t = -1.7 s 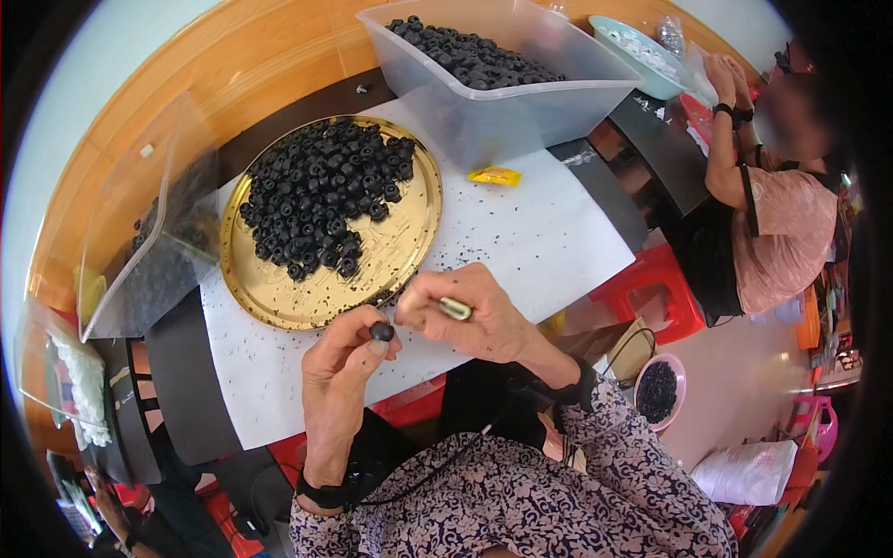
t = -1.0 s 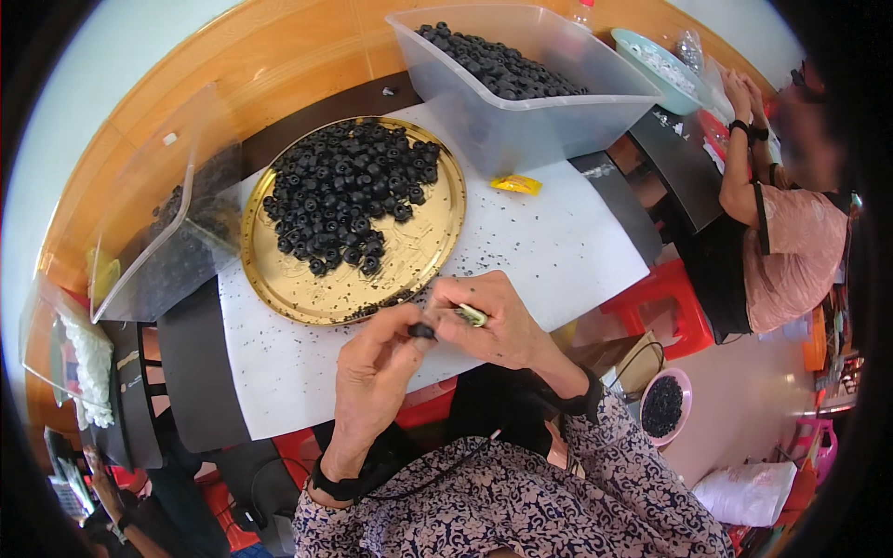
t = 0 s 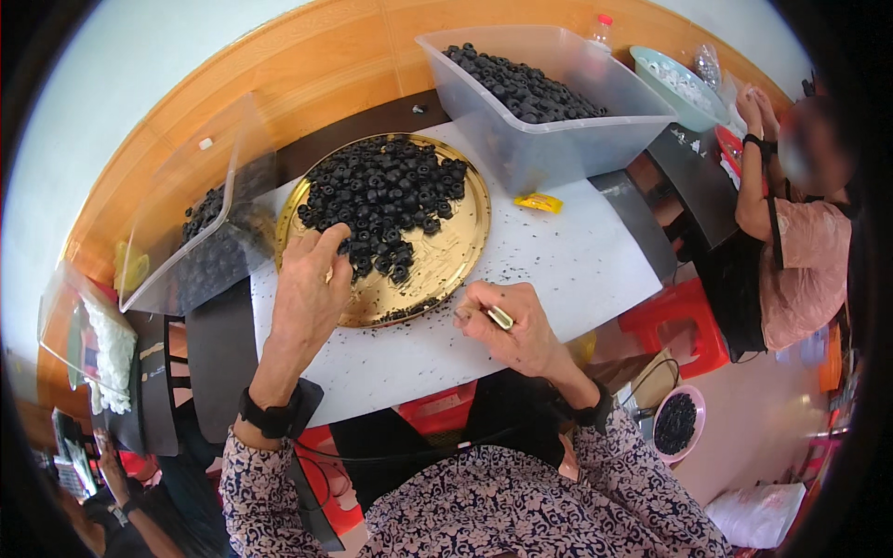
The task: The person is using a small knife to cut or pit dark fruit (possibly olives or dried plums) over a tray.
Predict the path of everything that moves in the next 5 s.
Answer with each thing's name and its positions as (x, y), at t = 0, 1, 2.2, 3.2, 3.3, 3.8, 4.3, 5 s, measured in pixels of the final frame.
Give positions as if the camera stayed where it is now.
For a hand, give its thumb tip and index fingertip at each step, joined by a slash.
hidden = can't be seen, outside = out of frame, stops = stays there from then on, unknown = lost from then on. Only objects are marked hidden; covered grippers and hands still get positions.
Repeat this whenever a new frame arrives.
small knife with pale green handle: (494, 314) (494, 320) (487, 318) (446, 347) (449, 348) (476, 312) (482, 315) (443, 351)
small black round piece: hidden (392, 299) (428, 331) (417, 341) (412, 347) (429, 351) (442, 336) (413, 349)
left hand: (339, 259)/(344, 233) (385, 316)/(382, 305) (431, 342)/(430, 319) (414, 363)/(416, 335) (415, 370)/(416, 343) (429, 361)/(436, 349) (440, 345)/(448, 324) (406, 364)/(419, 350)
right hand: (464, 317)/(474, 321) (466, 329)/(474, 324) (457, 326)/(461, 319) (445, 336)/(446, 324) (445, 331)/(448, 322) (450, 323)/(459, 319) (452, 328)/(462, 325) (442, 341)/(445, 331)

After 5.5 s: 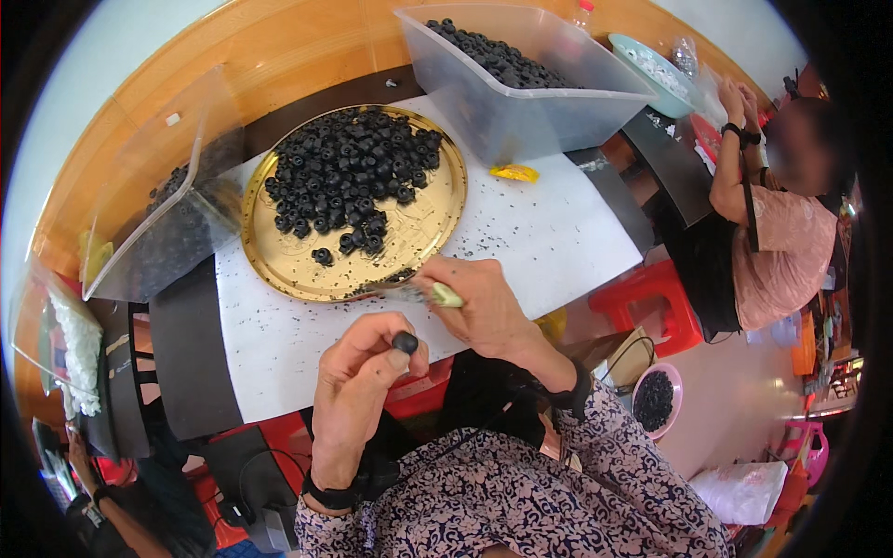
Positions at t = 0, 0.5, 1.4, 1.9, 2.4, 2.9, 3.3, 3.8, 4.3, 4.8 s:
small knife with pale green handle: (433, 290) (469, 279) (468, 307) (468, 309) (481, 288) (486, 280) (482, 287) (444, 316) (436, 338) (459, 297)
small black round piece: (405, 342) (186, 203) hidden hidden hidden hidden hidden hidden hidden hidden
small black round piece: (322, 257) (322, 257) (319, 270) (360, 305) (443, 318) (433, 313) (415, 319) (402, 329) (408, 334) (404, 342)
left hand: (403, 356)/(416, 338) (184, 222)/(188, 197) (318, 277)/(317, 259) (366, 321)/(356, 289) (447, 328)/(437, 296) (428, 324)/(428, 300) (417, 331)/(421, 311) (403, 344)/(406, 319) (409, 350)/(412, 329) (401, 355)/(408, 334)
right hand: (426, 291)/(426, 287) (441, 286)/(451, 282) (443, 300)/(450, 302) (444, 302)/(444, 299) (442, 297)/(447, 290) (446, 300)/(438, 303) (433, 316)/(426, 306) (438, 312)/(438, 307) (422, 327)/(434, 317) (424, 309)/(437, 314)

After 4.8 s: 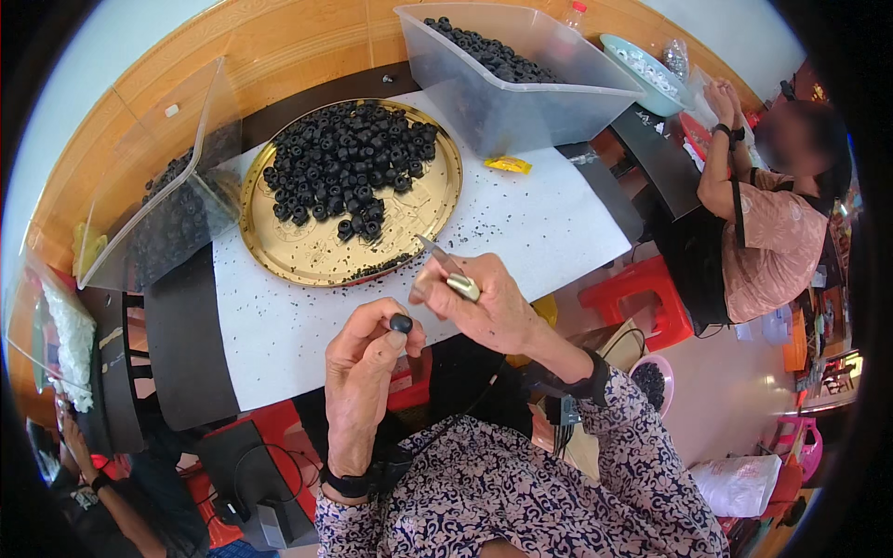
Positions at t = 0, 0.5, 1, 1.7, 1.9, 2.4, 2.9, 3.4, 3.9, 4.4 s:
small knife with pale green handle: (453, 279) (437, 285) (413, 325) (412, 329) (414, 278) (460, 279) (470, 277) (501, 278) stops
small black round piece: (400, 324) (400, 325) (389, 321) (390, 324) (400, 348) (409, 318) (418, 311) (129, 220) hidden hidden
left hand: (399, 335)/(405, 315) (399, 331)/(405, 313) (383, 334)/(393, 317) (388, 341)/(394, 320) (403, 362)/(410, 345) (407, 328)/(413, 311) (418, 319)/(421, 299) (131, 233)/(128, 211) (334, 238)/(338, 215) (376, 268)/(380, 249)
right hand: (420, 290)/(432, 296) (411, 309)/(416, 315) (409, 323)/(419, 309) (403, 324)/(414, 304) (403, 283)/(418, 278) (434, 300)/(437, 303) (439, 305)/(442, 306) (446, 292)/(454, 297) (451, 290)/(450, 296) (454, 290)/(443, 288)

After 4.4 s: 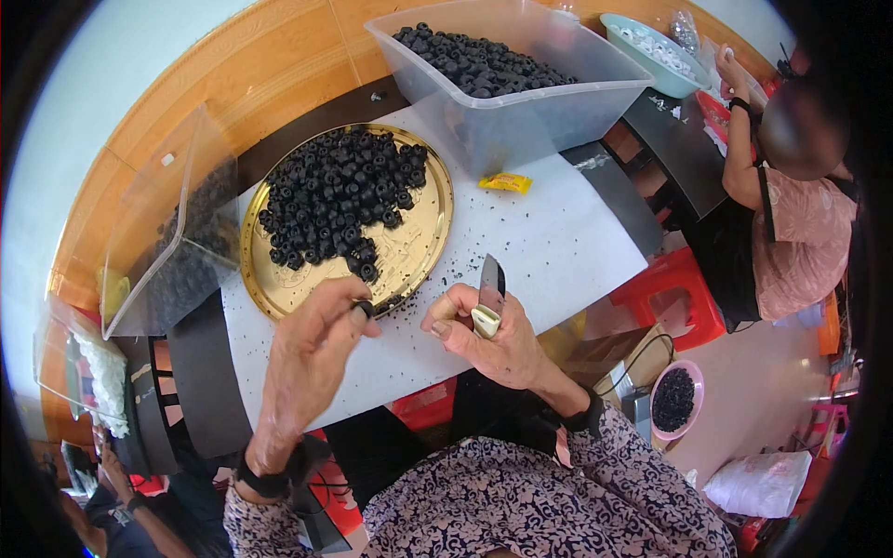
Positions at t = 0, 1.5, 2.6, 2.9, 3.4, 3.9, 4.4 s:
small knife with pale green handle: (488, 310) (433, 351) (449, 343) (443, 333) (439, 325) (446, 314) (475, 298)
small black round piece: (363, 308) (397, 349) (399, 360) (403, 353) (409, 355) (402, 357) (132, 257)
left hand: (357, 318)/(362, 296) (398, 361)/(397, 341) (397, 372)/(401, 348) (405, 363)/(406, 340) (411, 366)/(408, 343) (396, 366)/(408, 348) (134, 269)/(143, 245)
right hand: (438, 335)/(432, 328) (418, 345)/(431, 332) (414, 360)/(427, 356) (410, 359)/(432, 352) (412, 347)/(432, 349) (422, 328)/(430, 333) (437, 315)/(442, 330)

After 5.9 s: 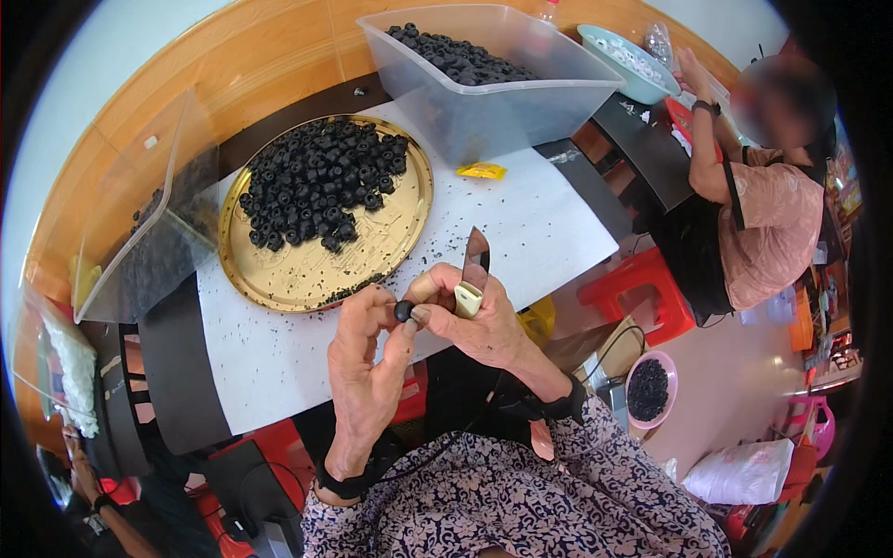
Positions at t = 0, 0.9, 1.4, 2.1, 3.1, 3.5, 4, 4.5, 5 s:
small knife with pale green handle: (472, 287) (435, 295) (392, 341) (391, 344) (447, 300) (439, 298) (430, 295) (456, 292) (440, 299)
small black round piece: (405, 311) (383, 329) (359, 334) (358, 340) (394, 329) (395, 329) (395, 320) (323, 311) hidden
left hand: (404, 327)/(394, 301) (384, 341)/(386, 320) (360, 351)/(358, 330) (359, 352)/(356, 334) (394, 342)/(396, 321) (398, 340)/(394, 315) (402, 334)/(390, 310) (322, 327)/(323, 299) (154, 223)/(159, 199)
right hand: (419, 313)/(414, 306) (409, 313)/(415, 313) (395, 339)/(393, 326) (392, 339)/(394, 327) (409, 333)/(412, 331) (406, 332)/(413, 327) (405, 315)/(413, 323) (418, 313)/(419, 323) (415, 317)/(411, 319)

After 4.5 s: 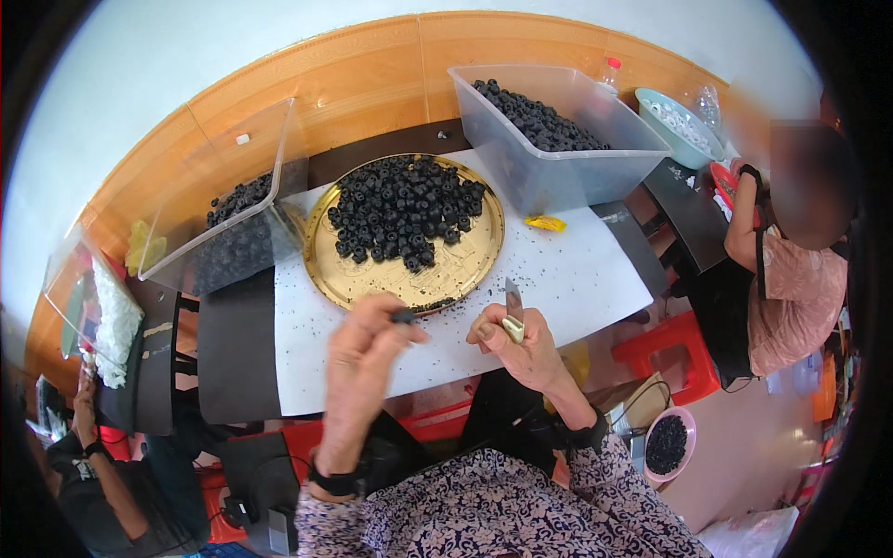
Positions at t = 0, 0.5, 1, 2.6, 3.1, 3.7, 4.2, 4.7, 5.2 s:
small knife with pale green handle: (513, 319) (499, 324) (505, 324) (503, 309) (486, 313) (491, 309) (495, 309) (501, 315) (505, 316)
small black round piece: hidden hidden (416, 278) (464, 348) (447, 341) (438, 339) (198, 189) hidden hidden
left hand: (399, 330)/(404, 307) (260, 211)/(265, 192) (413, 290)/(417, 272) (461, 354)/(467, 338) (443, 344)/(452, 336) (430, 343)/(446, 335) (201, 205)/(200, 186) (405, 240)/(416, 224) (394, 267)/(407, 248)

